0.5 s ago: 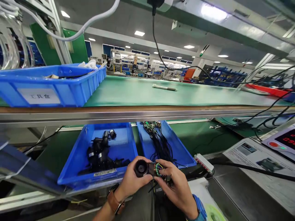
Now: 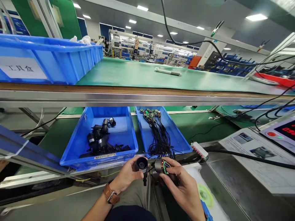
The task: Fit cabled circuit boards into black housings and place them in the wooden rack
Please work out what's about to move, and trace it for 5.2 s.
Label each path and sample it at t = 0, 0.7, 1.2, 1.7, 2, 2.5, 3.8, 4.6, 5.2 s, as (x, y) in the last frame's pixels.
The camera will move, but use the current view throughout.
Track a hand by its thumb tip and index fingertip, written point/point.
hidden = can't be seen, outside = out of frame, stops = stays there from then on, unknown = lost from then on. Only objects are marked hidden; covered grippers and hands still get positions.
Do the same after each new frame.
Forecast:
black cylindrical housing: (142, 165) (140, 177) (139, 190) (140, 194) (140, 195) (140, 197) (139, 198) (137, 193) (145, 194)
cabled circuit board with stator: (163, 166) (154, 172) (155, 182) (145, 198) (145, 196) (146, 203) (142, 196) (144, 190) (156, 193)
left hand: (144, 173)/(147, 160) (137, 170)/(142, 170) (143, 169)/(143, 190) (148, 174)/(146, 199) (147, 175)/(147, 197) (147, 173)/(147, 197) (144, 175)/(145, 199) (140, 173)/(143, 193) (148, 173)/(152, 195)
right hand: (163, 173)/(166, 174) (156, 177)/(158, 179) (158, 189)/(160, 190) (152, 201)/(151, 210) (146, 205)/(146, 204) (145, 211)/(147, 210) (144, 203)/(145, 195) (149, 196)/(147, 199) (159, 197)/(158, 199)

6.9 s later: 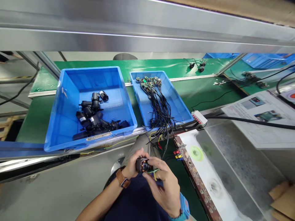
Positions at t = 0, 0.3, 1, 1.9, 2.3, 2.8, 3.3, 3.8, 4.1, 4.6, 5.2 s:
black cylindrical housing: (142, 165) (141, 164) (139, 163) (138, 135) (139, 156) (139, 158) (140, 157) (140, 160) (143, 167) (144, 168) (146, 161)
cabled circuit board with stator: (151, 170) (145, 168) (142, 169) (139, 135) (140, 156) (139, 159) (140, 158) (140, 162) (143, 169) (143, 170) (145, 163)
left hand: (144, 146)/(147, 160) (142, 145)/(146, 161) (141, 145)/(144, 158) (134, 138)/(133, 133) (137, 150)/(143, 147) (136, 151)/(143, 150) (138, 154)/(143, 149) unknown
right hand: (146, 173)/(152, 180) (142, 176)/(150, 167) (134, 176)/(136, 162) (135, 136)/(136, 133) (140, 157)/(137, 150) (142, 157)/(140, 160) (142, 154)/(141, 158) (143, 158)/(143, 159) (147, 168)/(145, 154) (147, 171)/(141, 158) (150, 166)/(147, 161)

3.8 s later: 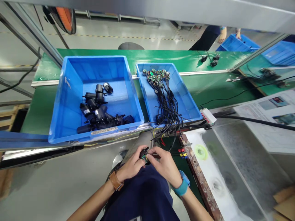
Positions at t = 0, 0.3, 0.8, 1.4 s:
black cylindrical housing: (145, 157) (147, 163) (148, 165) (151, 158)
cabled circuit board with stator: (145, 158) (147, 166) (148, 167) (150, 160)
right hand: (148, 155)/(148, 156) (152, 166)/(150, 151) (151, 168)/(145, 154) (155, 163)/(152, 157)

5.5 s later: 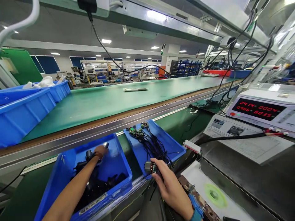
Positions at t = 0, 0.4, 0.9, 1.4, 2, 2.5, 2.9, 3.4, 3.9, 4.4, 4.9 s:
black cylindrical housing: (105, 146) (122, 177) (137, 205) (136, 206) (147, 220) outside outside outside (137, 185) (138, 206) (148, 217)
cabled circuit board with stator: (152, 167) (149, 187) (151, 210) (153, 210) (166, 219) outside outside outside (137, 184) (139, 208) outside
left hand: (112, 143)/(110, 146) (129, 186)/(126, 172) (145, 211)/(142, 200) (145, 215)/(141, 202) (137, 209)/(149, 212) (145, 209)/outside (145, 209)/outside (141, 203)/(149, 213) (129, 195)/(130, 194) (139, 208)/(139, 193) outside/(146, 203)
right hand: (155, 173)/(150, 159) (154, 195)/(147, 178) (160, 218)/(148, 193) (154, 220)/(152, 204) outside/(167, 212) outside outside outside/(144, 220) (134, 186)/(134, 180) (142, 215)/(138, 205) outside/(146, 201)

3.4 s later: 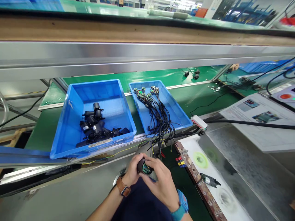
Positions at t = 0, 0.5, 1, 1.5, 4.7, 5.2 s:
black cylindrical housing: (143, 166) (139, 139) (138, 153) (145, 161) hidden hidden
cabled circuit board with stator: (146, 168) (139, 139) (138, 154) (145, 163) hidden hidden
black cylindrical housing: (97, 110) (97, 110) (97, 110) (97, 110) (104, 115) (108, 109)
left hand: (142, 152)/(147, 159) (131, 144)/(132, 143) (139, 154)/(140, 144) (143, 165)/(144, 152) (111, 109)/(110, 106) unknown
right hand: (143, 171)/(143, 163) (136, 139)/(137, 135) (141, 158)/(138, 152) (149, 164)/(145, 151) unknown

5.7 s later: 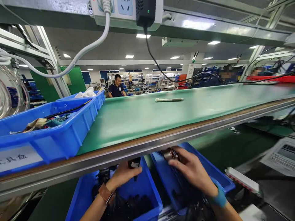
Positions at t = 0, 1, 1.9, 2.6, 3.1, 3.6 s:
black cylindrical housing: (135, 163) outside outside outside outside outside
cabled circuit board with stator: (170, 154) outside outside outside outside outside
left hand: (147, 172)/(143, 171) outside outside outside unknown
right hand: (167, 159)/(165, 151) outside outside outside outside outside

